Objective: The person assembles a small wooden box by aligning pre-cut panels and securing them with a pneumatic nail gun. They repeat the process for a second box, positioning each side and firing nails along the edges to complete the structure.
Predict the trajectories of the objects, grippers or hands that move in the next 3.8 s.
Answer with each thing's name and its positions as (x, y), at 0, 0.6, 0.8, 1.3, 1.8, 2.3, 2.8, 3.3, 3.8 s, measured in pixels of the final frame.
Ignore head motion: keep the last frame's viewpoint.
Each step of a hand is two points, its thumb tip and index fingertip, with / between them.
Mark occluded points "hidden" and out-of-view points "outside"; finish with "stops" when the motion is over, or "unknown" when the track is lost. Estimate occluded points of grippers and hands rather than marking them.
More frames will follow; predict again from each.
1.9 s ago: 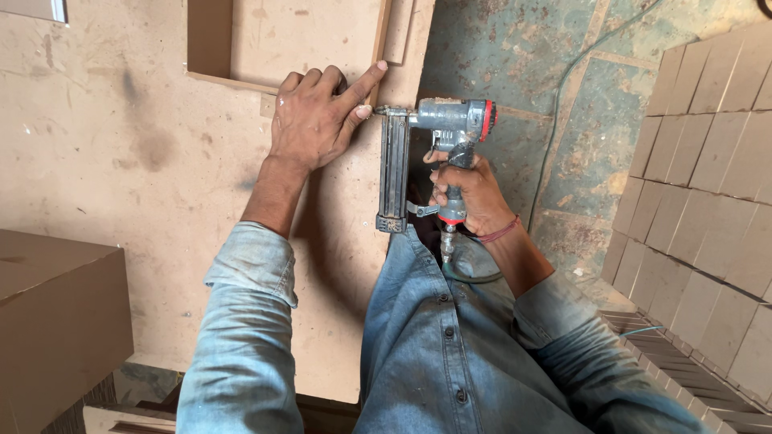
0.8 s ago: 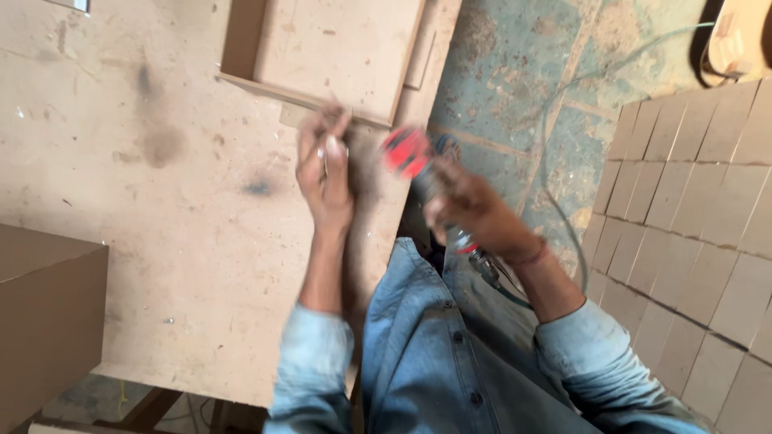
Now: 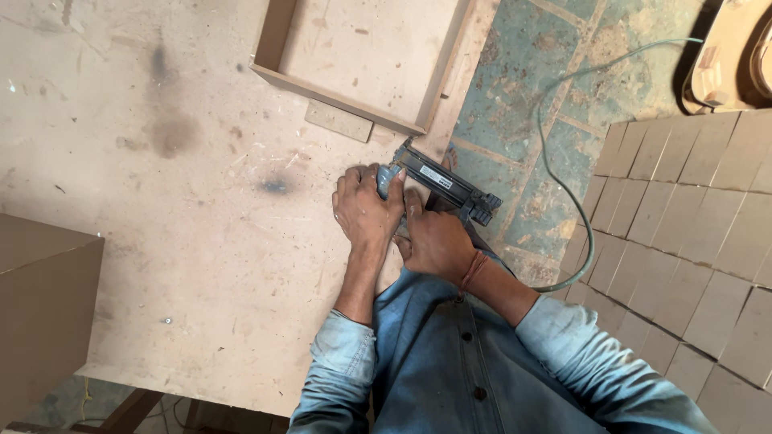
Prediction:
grey and red pneumatic nail gun: (427, 201) (433, 203) (435, 204) (453, 200) outside outside outside stops
nailed wooden box frame: (363, 51) (363, 51) (363, 51) (363, 51) (367, 14) (361, 77) (379, 29) outside hidden
left hand: (401, 173)/(377, 165) (407, 179)/(379, 166) (408, 181)/(379, 169) (412, 188)/(367, 153) (429, 138)/(414, 105) (424, 169)/(406, 142) (426, 146)/(415, 125) (244, 322)/(156, 320) unknown
right hand: (399, 241)/(413, 190) (403, 252)/(422, 191) (406, 255)/(423, 189) (432, 255)/(449, 186) outside outside outside outside unknown

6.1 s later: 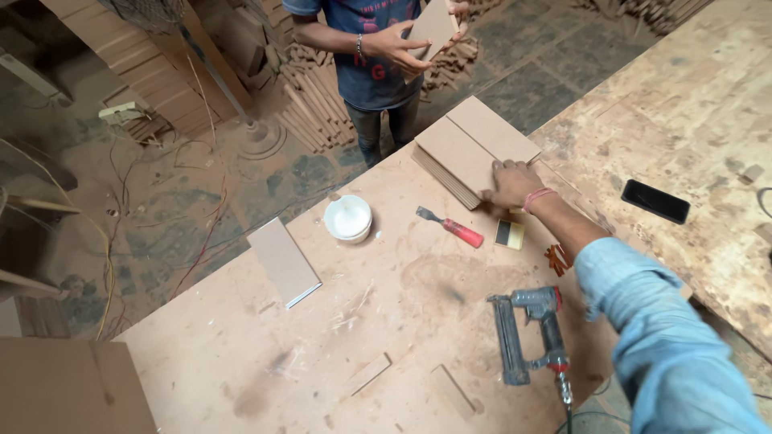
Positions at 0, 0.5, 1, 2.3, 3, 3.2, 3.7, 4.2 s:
plain wooden side panel: hidden hidden (449, 184) outside outside outside outside outside
plain wooden side panel: hidden hidden (452, 179) (450, 372) (470, 394) stops
wooden panel with glued ends: (285, 262) (285, 262) (285, 262) (285, 262) (285, 262) (280, 254) (293, 267) (362, 374)
right hand: (479, 197)/(496, 166) (461, 191)/(476, 155) (446, 212)/(466, 184) (446, 393)/(456, 388) (298, 288)/(316, 263) (271, 280)/(298, 240) (317, 278)/(311, 258) (382, 367)/(363, 370)

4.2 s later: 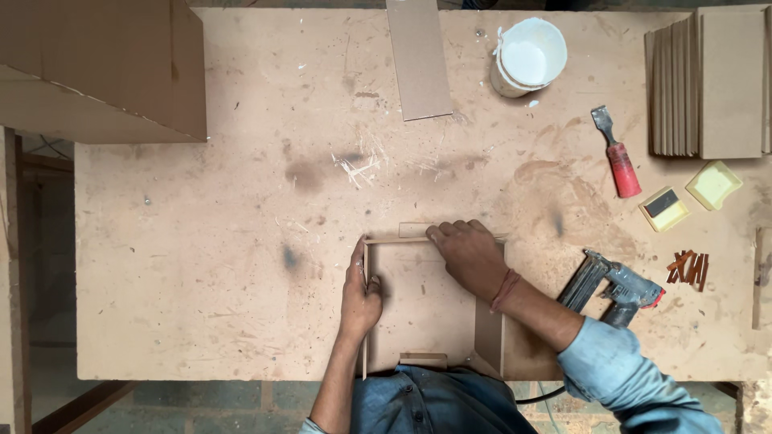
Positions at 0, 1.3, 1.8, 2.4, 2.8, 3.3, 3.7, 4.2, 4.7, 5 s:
left hand: (371, 283)/(361, 237) (365, 290)/(360, 239) (364, 291)/(361, 238) (368, 249)/(365, 236) (372, 256)/(365, 236) (365, 267)/(363, 233) (366, 269)/(364, 236) (367, 265)/(366, 233) (305, 245)/(283, 230) (304, 245)/(281, 229)
right hand: (456, 248)/(435, 236) (495, 286)/(509, 233) (491, 283)/(491, 238) (488, 272)/(504, 238) (492, 269)/(496, 240) (493, 268)/(497, 237) (492, 268)/(498, 237) (490, 267)/(495, 236) (434, 153)/(460, 121) (393, 102)/(437, 76)

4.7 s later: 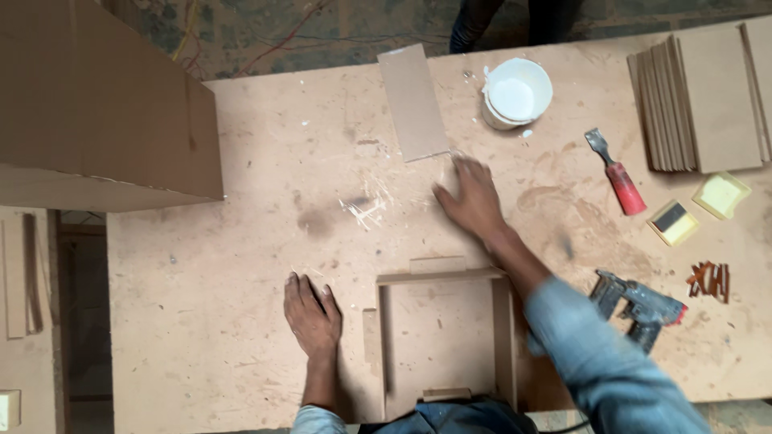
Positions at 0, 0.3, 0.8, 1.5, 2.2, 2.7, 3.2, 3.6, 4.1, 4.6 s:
plain wooden side panel: (385, 347) (385, 347) (385, 347) (385, 347) (383, 336) (383, 331) (387, 341) stops
wooden panel with glued ends: (414, 102) (406, 104) (446, 296) outside (450, 416) (446, 403) (449, 408) (453, 405) (440, 397) (444, 404)
left hand: (322, 290)/(300, 276) (321, 289)/(299, 275) (326, 291)/(303, 276) (352, 410)/(370, 365) outside/(395, 402) (380, 424)/(388, 402) outside/(404, 400) outside/(508, 400) (517, 406)/(522, 372) (499, 404)/(519, 370)
right hand: (437, 190)/(459, 157) (393, 145)/(432, 117) (440, 347)/(422, 289) outside (434, 421)/(434, 415) (429, 401)/(428, 410) (456, 416)/(453, 410) (518, 409)/(519, 397) (520, 392)/(518, 387) (628, 343)/(659, 339)

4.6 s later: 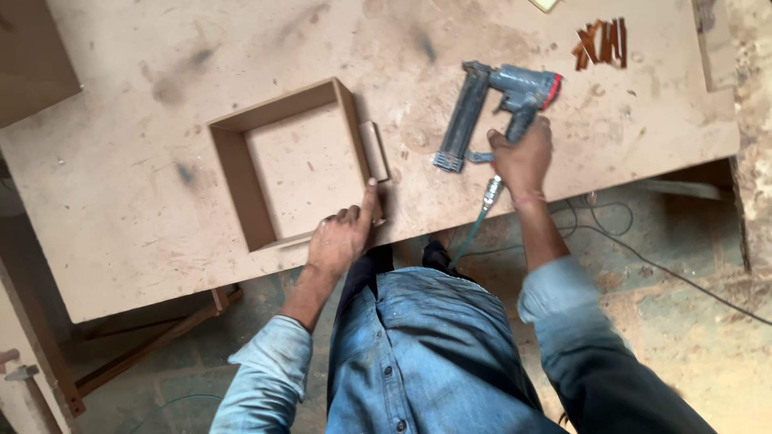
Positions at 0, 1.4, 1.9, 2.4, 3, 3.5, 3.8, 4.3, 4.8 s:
grey and red pneumatic nail gun: (497, 115) (437, 232) (435, 232) (436, 235) (441, 240) (423, 255) (422, 248) (423, 250) (420, 256)
left hand: (363, 224)/(368, 181) (376, 224)/(370, 179) (377, 220)/(370, 179) (366, 210)/(373, 182) (347, 218)/(346, 197) (401, 260)/(393, 260) (396, 253)/(389, 255) (393, 258)/(384, 256) (388, 264)/(381, 263)
right hand: (494, 134)/(528, 120) (447, 247)/(435, 234) (446, 250)/(435, 237) (447, 258)/(433, 242) (444, 253)/(430, 224) (418, 307)/(412, 260) (414, 300)/(412, 254) (414, 305)/(411, 258) (413, 313)/(410, 261)

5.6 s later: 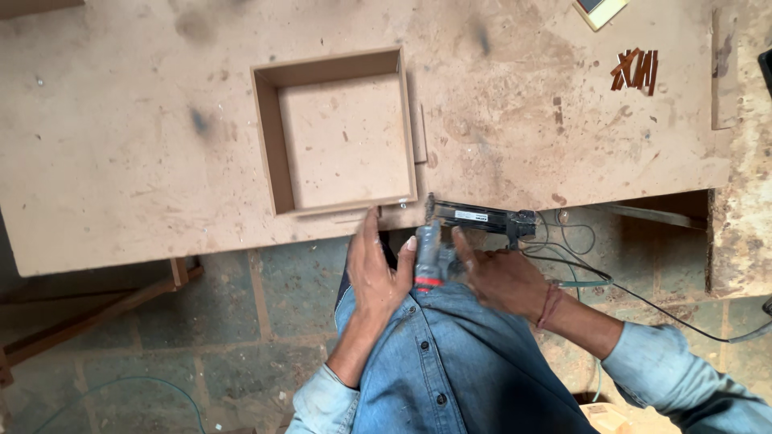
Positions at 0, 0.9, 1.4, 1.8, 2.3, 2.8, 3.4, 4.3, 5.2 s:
grey and red pneumatic nail gun: (461, 241) (514, 161) (471, 83) (453, 93) (454, 92) (458, 94) (471, 86) outside outside
plain wooden side panel: (408, 124) (408, 124) (412, 124) (410, 117) (410, 110) (413, 98) (414, 97) (405, 81) (405, 81)
left hand: (413, 239)/(381, 209) (401, 206)/(411, 185) (412, 43)/(393, 40) (399, 58)/(394, 60) (399, 60)/(389, 62) (399, 67)/(376, 53) (403, 69)/(380, 58) (416, 92)/(367, 67) (415, 90)/(367, 66)
right hand: (467, 281)/(462, 224) (521, 176)/(534, 149) (480, 83)/(472, 83) (462, 97)/(456, 92) (462, 97)/(461, 91) (466, 98)/(463, 93) (479, 89)/(477, 83) outside outside

